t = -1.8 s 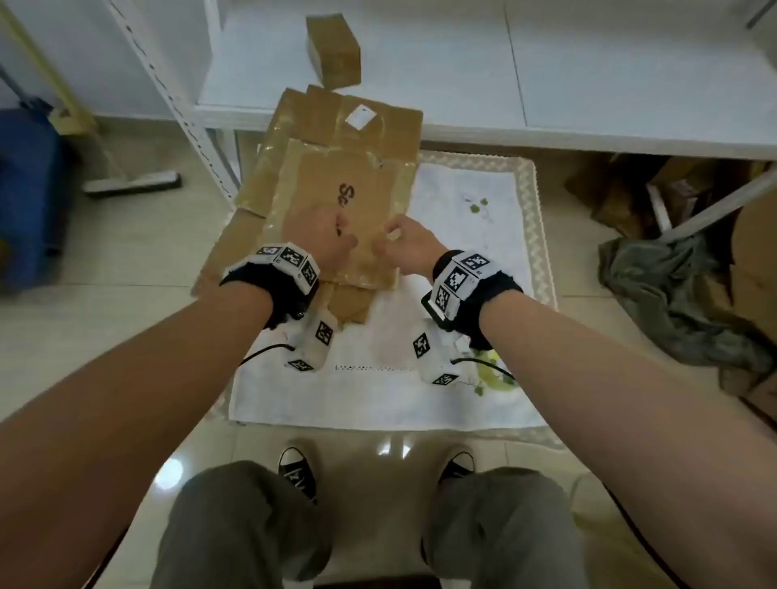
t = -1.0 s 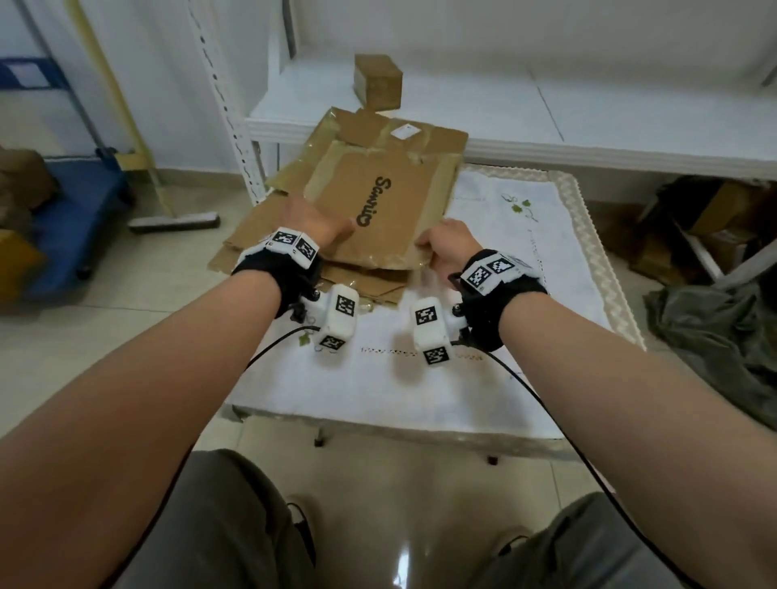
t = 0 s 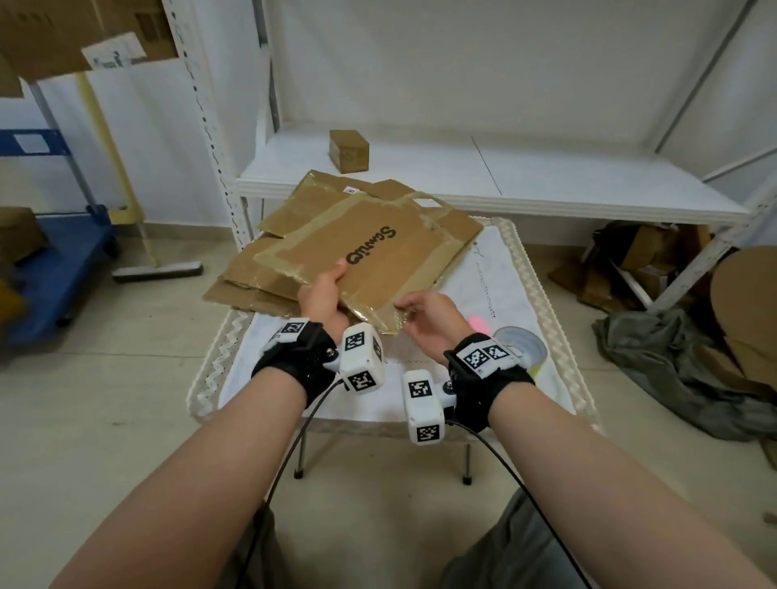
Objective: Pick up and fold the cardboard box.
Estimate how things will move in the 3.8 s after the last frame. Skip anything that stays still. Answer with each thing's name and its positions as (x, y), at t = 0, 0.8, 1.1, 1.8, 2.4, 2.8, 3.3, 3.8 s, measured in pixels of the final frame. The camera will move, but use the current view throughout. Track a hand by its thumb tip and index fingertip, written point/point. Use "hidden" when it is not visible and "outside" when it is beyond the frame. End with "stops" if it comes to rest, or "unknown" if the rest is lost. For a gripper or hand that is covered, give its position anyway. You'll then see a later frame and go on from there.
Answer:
brown Sanrio cardboard box: (374, 249) (376, 239) (367, 239) (354, 233) (366, 234) (363, 234) (389, 260) (393, 259)
yellowish roll of tape: (520, 351) (514, 361) (529, 319) (539, 312) stops
small pink cutter: (480, 325) (480, 325) (480, 325) (475, 319) (494, 312) (494, 312) hidden hidden
left hand: (355, 262)/(344, 271) (343, 261)/(336, 259) (331, 256)/(324, 253) (316, 256)/(312, 250) (329, 255)/(329, 252) (308, 251)/(307, 252) (308, 255)/(295, 242) (313, 233)/(276, 222)
right hand: (397, 307)/(399, 299) (488, 348)/(511, 327) (495, 306)/(537, 297) (469, 328)/(470, 308) (507, 330)/(497, 310) (520, 240)/(540, 235) (530, 228)/(523, 241) (529, 233)/(509, 248)

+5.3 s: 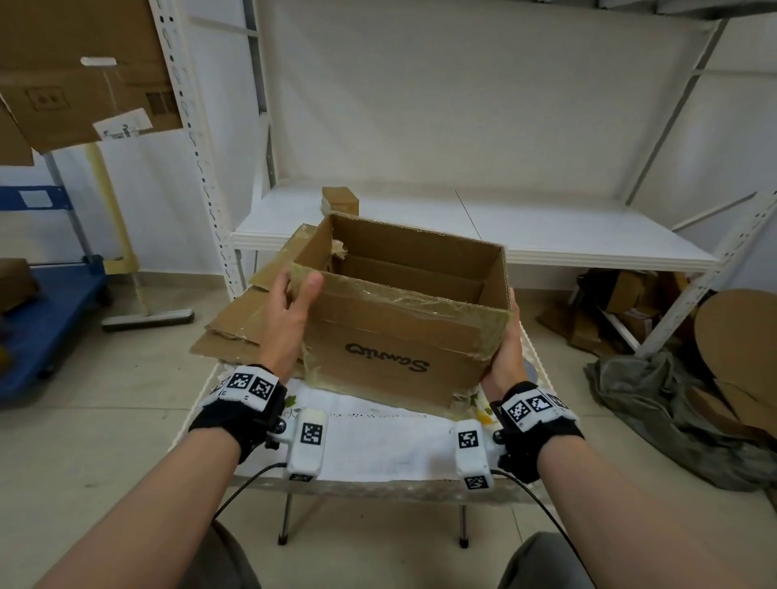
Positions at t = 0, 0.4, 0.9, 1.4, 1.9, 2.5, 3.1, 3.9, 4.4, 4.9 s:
brown Sanrio cardboard box: (401, 318) (409, 319) (397, 316) (400, 316) (401, 314) (403, 314) (405, 322) (398, 335) (399, 343) (402, 346)
left hand: (320, 270)/(303, 263) (330, 270)/(331, 259) (312, 296)/(303, 256) (314, 285)/(318, 264) (313, 291)/(314, 268) (312, 286)/(321, 260) (322, 255)/(332, 274) (359, 290)/(374, 235) (411, 365)/(405, 278) (404, 368)/(421, 283)
right hand: (507, 294)/(459, 296) (516, 282)/(474, 291) (474, 297)/(485, 268) (473, 318)/(473, 280) (474, 316)/(460, 281) (468, 313)/(471, 274) (463, 280)/(464, 284) (479, 301)/(476, 283) (495, 290)/(481, 293) (488, 361)/(481, 338)

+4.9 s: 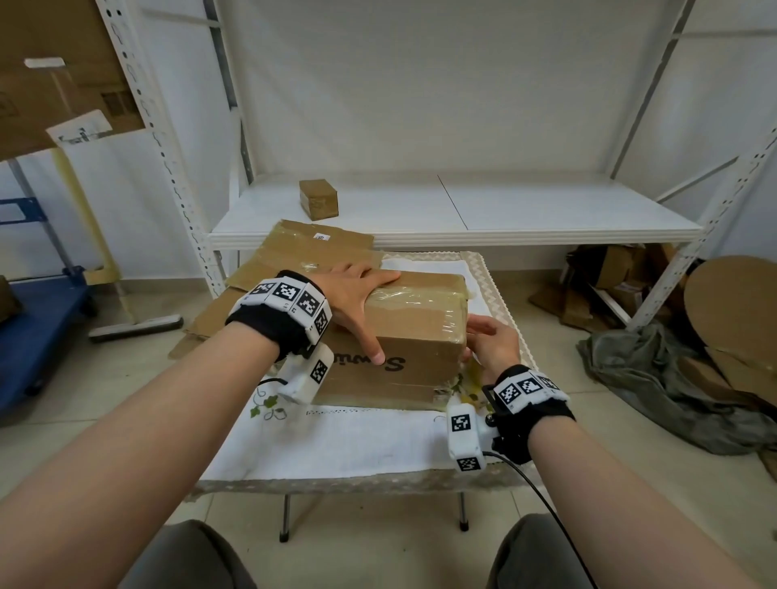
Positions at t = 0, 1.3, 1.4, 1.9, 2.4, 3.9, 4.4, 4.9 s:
brown Sanrio cardboard box: (381, 338) (330, 262) (335, 271) (376, 293) (385, 334) (371, 347) stops
left hand: (381, 361)/(397, 272) (288, 250)/(307, 249) (287, 261)/(309, 261) (295, 281)/(339, 305) (325, 323)/(327, 333) (350, 376)/(345, 308) (378, 314)/(353, 245) (373, 376)/(360, 307)
right hand: (472, 347)/(462, 324) (421, 303)/(419, 305) (412, 304)/(404, 307) (445, 315)/(440, 314) (451, 327)/(449, 323) (394, 349)/(394, 332) (384, 386)/(400, 352) (383, 316)/(386, 280)

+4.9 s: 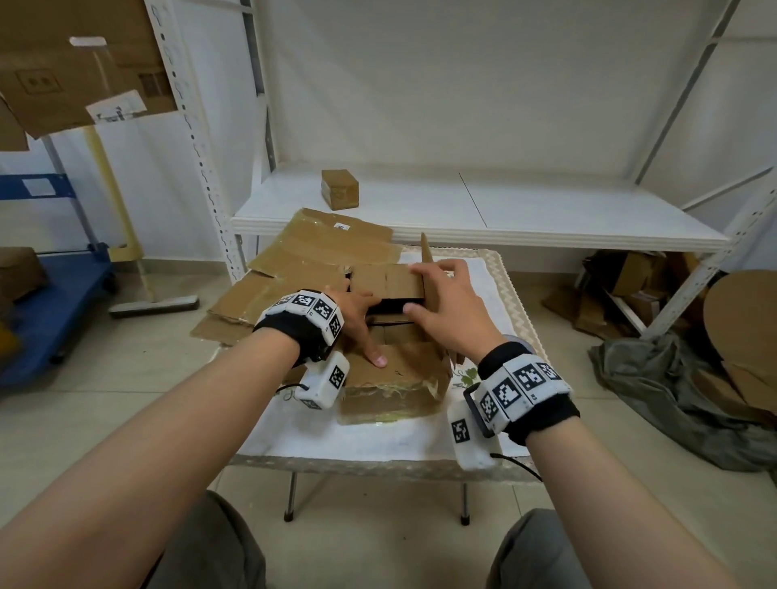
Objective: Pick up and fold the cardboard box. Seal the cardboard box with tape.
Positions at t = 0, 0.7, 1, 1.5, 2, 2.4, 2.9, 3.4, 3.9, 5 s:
yellowish roll of tape: (514, 356) (514, 356) (514, 356) (514, 356) (514, 356) (503, 361) (503, 351) (446, 276) (426, 275) (416, 281)
left hand: (390, 364)/(378, 297) (374, 327)/(349, 283) (348, 264)/(334, 256) (410, 330)/(391, 296) (416, 334)/(388, 292) (418, 330)/(396, 285) (411, 306)/(395, 275) (428, 298)/(417, 242) (430, 287)/(419, 240) (381, 263)/(391, 262)
right hand: (404, 305)/(408, 270) (399, 347)/(407, 310) (400, 344)/(409, 309) (407, 340)/(409, 311) (462, 334)/(444, 316) (509, 371)/(493, 362) (507, 364)/(502, 357) (461, 297)/(465, 294) (443, 296)/(446, 294) (428, 273)/(438, 294)

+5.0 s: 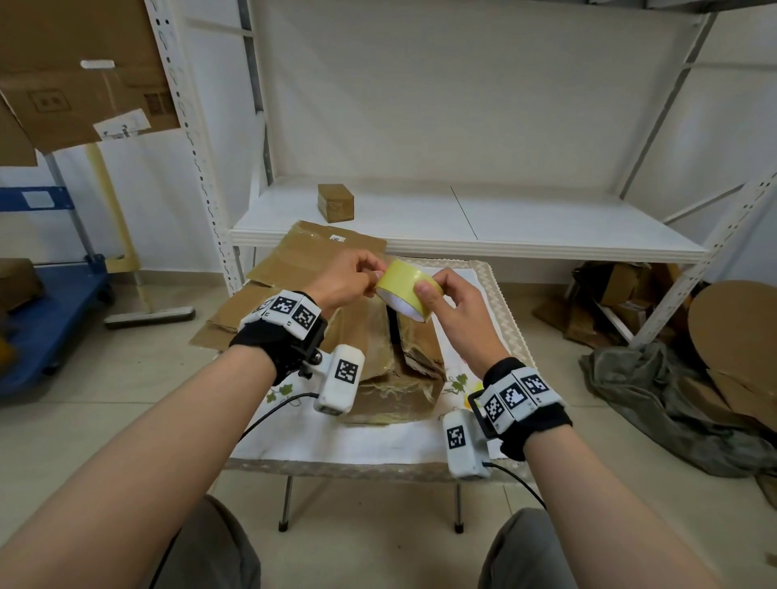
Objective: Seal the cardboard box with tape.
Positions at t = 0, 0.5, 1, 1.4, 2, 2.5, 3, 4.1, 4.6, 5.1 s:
yellowish roll of tape: (407, 289) (416, 289) (395, 283) (393, 299) (395, 293) (391, 281) (392, 273) stops
left hand: (375, 273)/(384, 272) (360, 234)/(368, 235) (383, 214)/(390, 211) (385, 240)/(395, 238) (387, 254)/(389, 253) (384, 260)/(384, 261) (383, 271)/(387, 271) (380, 271)/(389, 271) (372, 268)/(374, 263) (385, 332)/(380, 311)
right hand: (418, 282)/(428, 301) (409, 263)/(431, 297) (396, 295)/(385, 291) (391, 305)/(385, 314) (384, 313)/(399, 329) (388, 305)/(386, 304) (389, 293)/(385, 294) (394, 288)/(387, 278) (396, 287)/(389, 283) (396, 288)/(389, 290)

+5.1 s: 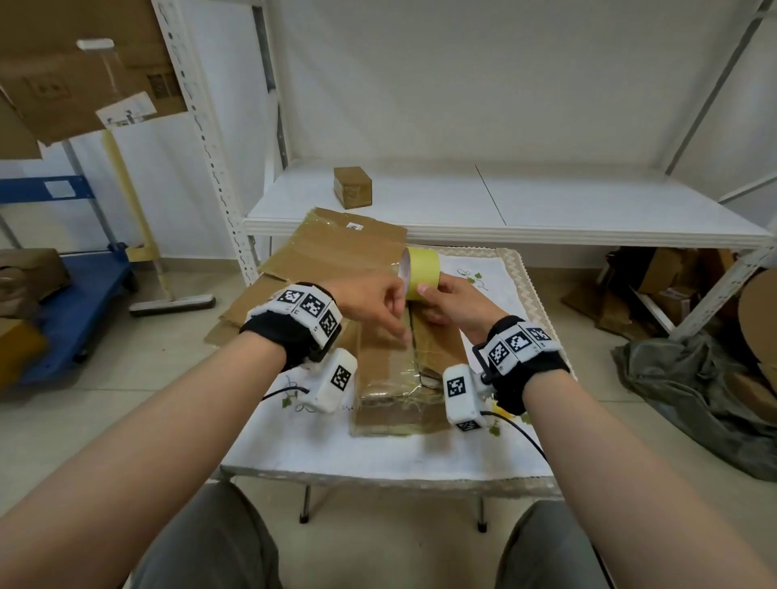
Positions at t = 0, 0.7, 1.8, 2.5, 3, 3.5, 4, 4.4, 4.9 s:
left hand: (407, 338)/(401, 313) (427, 390)/(450, 343) (422, 398)/(441, 355) (407, 244)/(396, 257) (407, 259)/(401, 264) (410, 260)/(407, 261) (408, 268)/(406, 260) (397, 264)/(402, 261) (410, 264)/(412, 267)

